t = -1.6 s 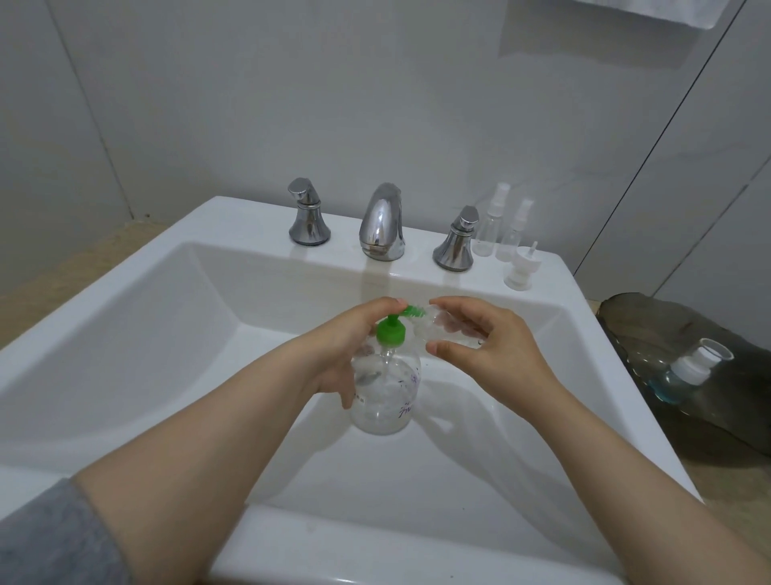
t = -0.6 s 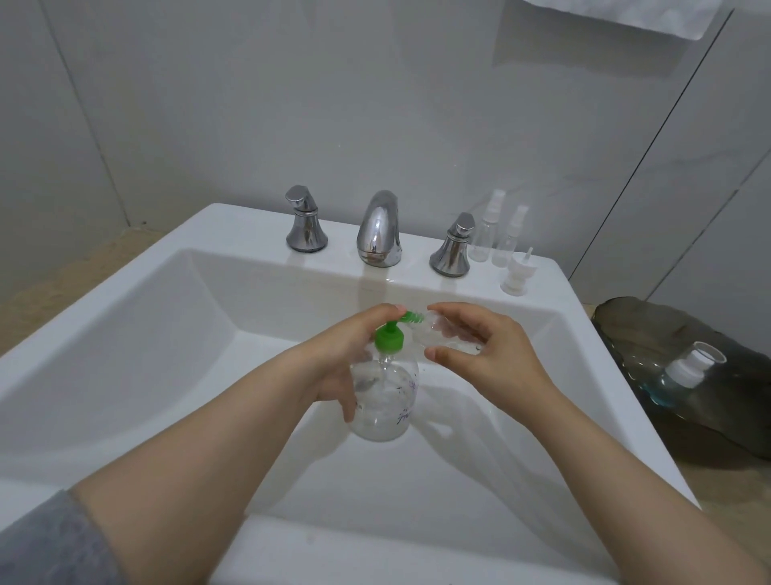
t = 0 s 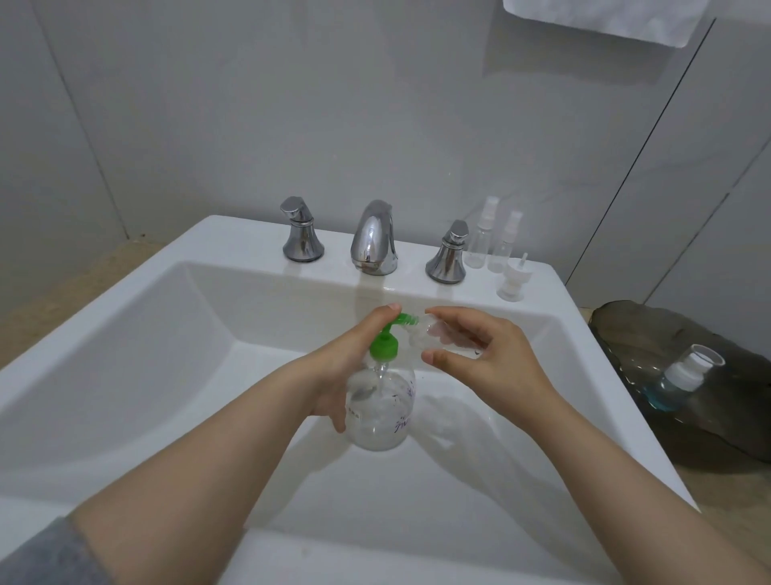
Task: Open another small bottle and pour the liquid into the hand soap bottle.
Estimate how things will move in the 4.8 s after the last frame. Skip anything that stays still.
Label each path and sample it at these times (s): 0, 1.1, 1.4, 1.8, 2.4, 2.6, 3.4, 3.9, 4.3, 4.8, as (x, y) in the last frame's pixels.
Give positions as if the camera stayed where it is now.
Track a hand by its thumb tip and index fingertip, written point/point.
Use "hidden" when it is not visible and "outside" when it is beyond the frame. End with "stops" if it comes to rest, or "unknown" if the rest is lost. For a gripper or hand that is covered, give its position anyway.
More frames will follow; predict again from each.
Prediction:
left hand: (398, 304)/(391, 335) (408, 306)/(396, 336) (405, 314)/(396, 341) (402, 314)/(395, 340) (410, 309)/(398, 331) (411, 317)/(400, 335) (408, 308)/(393, 338) (394, 313)/(393, 337) (398, 304)/(393, 330) (393, 316)/(393, 342)

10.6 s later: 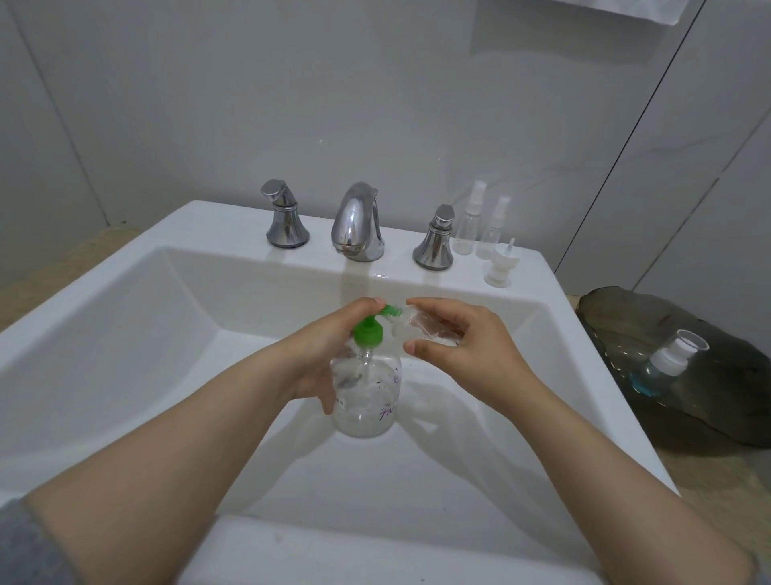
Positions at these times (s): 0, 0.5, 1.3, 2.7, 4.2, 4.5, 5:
left hand: (379, 302)/(383, 322) (388, 293)/(384, 328) (378, 304)/(389, 324) (395, 304)/(388, 325) (384, 298)/(381, 327) (396, 295)/(384, 321) (394, 289)/(378, 324)

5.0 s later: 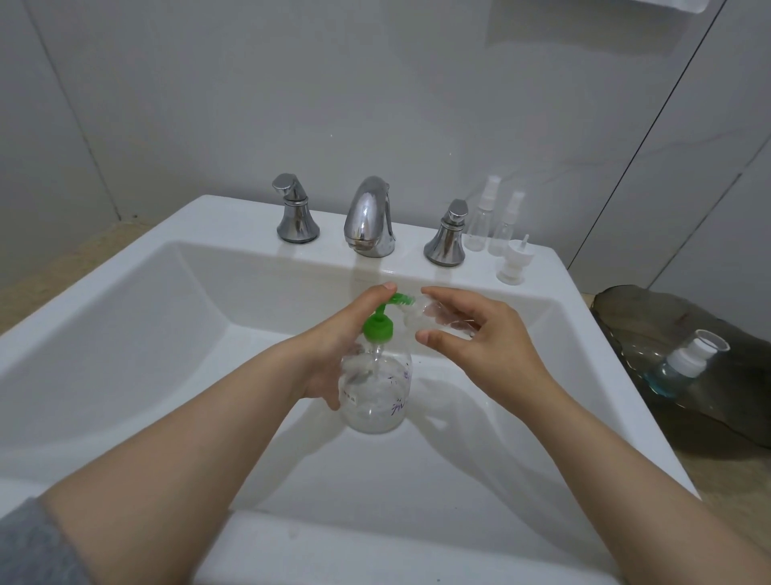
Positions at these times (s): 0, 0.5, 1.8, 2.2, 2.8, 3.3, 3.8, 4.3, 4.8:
left hand: (406, 285)/(388, 320) (389, 302)/(390, 328) (389, 305)/(392, 327) (407, 295)/(390, 319) (391, 304)/(397, 327) (403, 288)/(394, 320) (400, 305)/(398, 327) (393, 291)/(388, 322) (393, 305)/(396, 330)

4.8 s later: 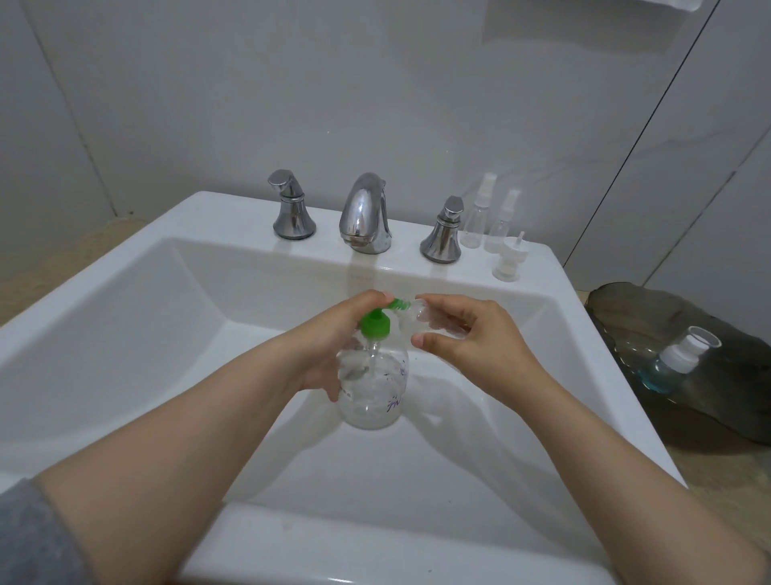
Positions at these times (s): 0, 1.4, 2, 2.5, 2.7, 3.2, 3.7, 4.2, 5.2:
left hand: (389, 302)/(391, 326) (395, 294)/(389, 317) (394, 289)/(386, 314) (386, 300)/(392, 326) (388, 299)/(392, 324) (399, 290)/(389, 314) (386, 297)/(390, 322) (399, 286)/(386, 318) (393, 288)/(390, 315)

